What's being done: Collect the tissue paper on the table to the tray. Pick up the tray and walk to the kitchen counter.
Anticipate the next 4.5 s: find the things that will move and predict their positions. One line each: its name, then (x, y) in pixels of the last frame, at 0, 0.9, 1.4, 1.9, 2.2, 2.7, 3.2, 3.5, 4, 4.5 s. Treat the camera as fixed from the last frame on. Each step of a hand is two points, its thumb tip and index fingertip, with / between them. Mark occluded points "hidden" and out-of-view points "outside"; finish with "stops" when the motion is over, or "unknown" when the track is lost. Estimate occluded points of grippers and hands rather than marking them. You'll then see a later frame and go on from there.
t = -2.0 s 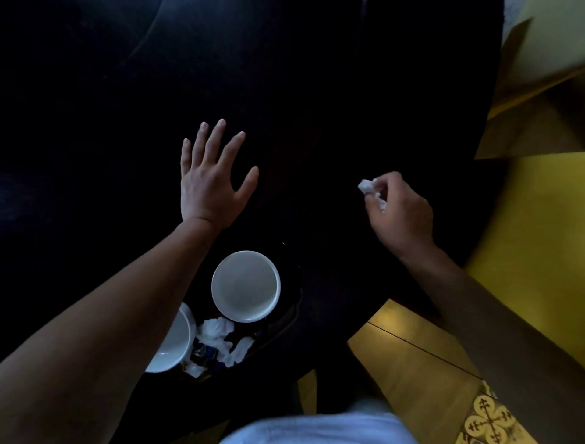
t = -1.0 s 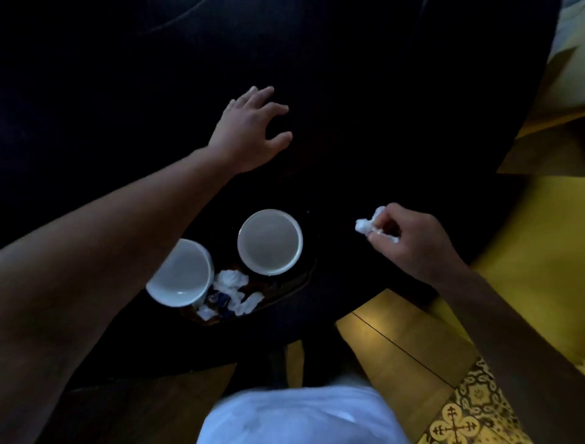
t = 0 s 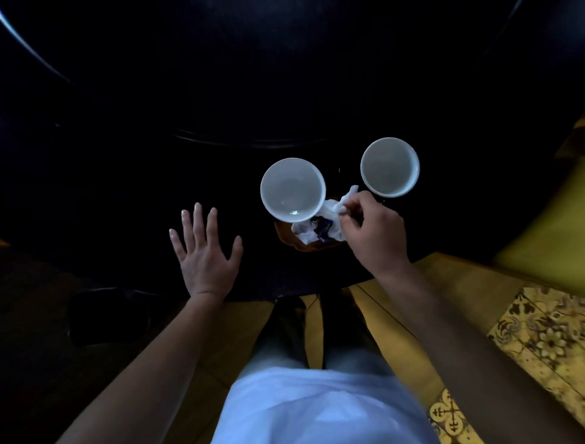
crumpled white tissue: (344, 203) (331, 209) (333, 208) (333, 208) (333, 208) (333, 208) (333, 208) (331, 207) (329, 208) (330, 185)
wooden tray with dishes: (338, 209) (338, 209) (338, 209) (338, 209) (336, 212) (336, 213) (334, 213) (333, 212) (332, 213) (334, 186)
left hand: (236, 239)/(210, 211) (236, 238)/(211, 212) (232, 235)/(211, 211) (275, 234)/(244, 193) (286, 221)/(263, 197) (285, 229)/(273, 207) (279, 242)/(269, 198) (280, 235)/(267, 196) (279, 233)/(268, 192) (265, 214)/(255, 163)
right hand: (343, 213)/(349, 209) (335, 217)/(338, 205) (412, 225)/(422, 206) (393, 223)/(420, 185) (386, 221)/(415, 177) (382, 224)/(401, 183) (393, 221)/(402, 183) (397, 222)/(411, 180) (391, 228)/(400, 188) (409, 209)/(420, 162)

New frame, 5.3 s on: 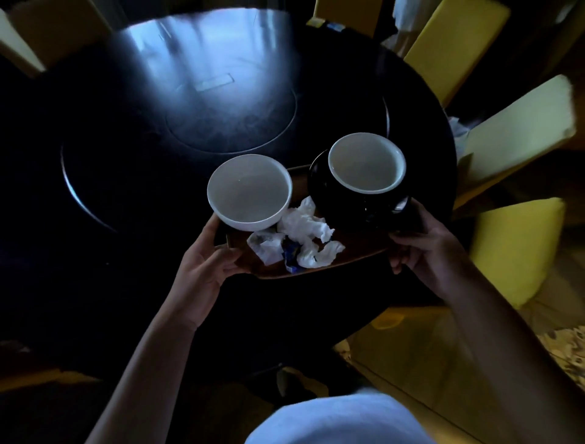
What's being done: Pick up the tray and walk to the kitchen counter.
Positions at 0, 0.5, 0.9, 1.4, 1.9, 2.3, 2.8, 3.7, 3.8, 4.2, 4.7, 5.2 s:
crumpled white tissue: (303, 222) (319, 205) (330, 190) (324, 213) (234, 341) outside outside hidden hidden hidden hidden hidden
wooden tray with dishes: (311, 222) (328, 205) (339, 189) (332, 209) (246, 325) outside outside hidden hidden hidden hidden hidden
left hand: (239, 253)/(235, 210) (252, 247)/(250, 201) (279, 243)/(261, 203) (283, 275)/(248, 239) outside/(135, 400) outside outside unknown
right hand: (389, 237)/(388, 194) (417, 210)/(414, 166) (419, 177)/(402, 138) (409, 181)/(378, 144) (335, 270)/(296, 224) (246, 388)/(189, 343) outside unknown

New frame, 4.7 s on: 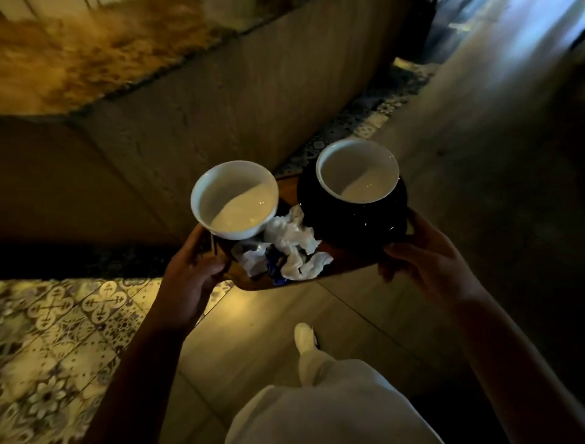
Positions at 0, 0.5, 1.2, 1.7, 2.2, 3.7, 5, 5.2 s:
crumpled white tissue: (291, 232) (244, 152) (135, 108) (88, 80) (64, 41) (20, 16) (48, 43) (49, 43)
wooden tray with dishes: (303, 231) (254, 148) (146, 107) (98, 79) (72, 39) (27, 15) (54, 43) (55, 43)
left hand: (232, 260)/(229, 224) (199, 182)/(179, 160) (85, 137)/(72, 114) (42, 110)/(31, 88) (21, 52)/(10, 59) outside (18, 55)/(15, 41) (18, 55)/(16, 42)
right hand: (383, 246)/(382, 206) (321, 147)/(313, 123) (205, 109)/(199, 83) (153, 76)/(148, 50) (122, 34)/(118, 12) (70, 15)/(77, 1) (92, 44)/(98, 35) (93, 43)/(98, 34)

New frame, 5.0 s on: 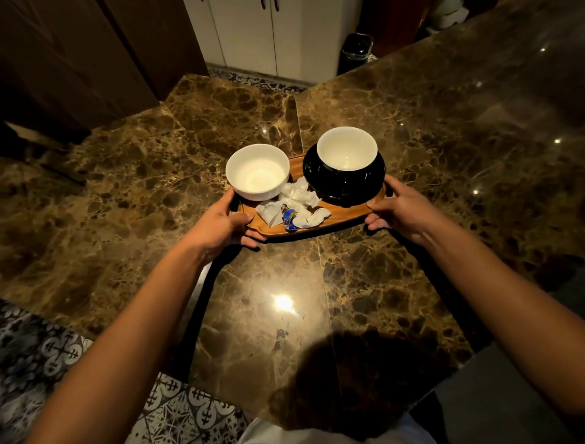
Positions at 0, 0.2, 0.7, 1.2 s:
left hand: (253, 219)/(251, 186) (253, 217)/(251, 187) (257, 217)/(252, 195) (253, 219)/(252, 201)

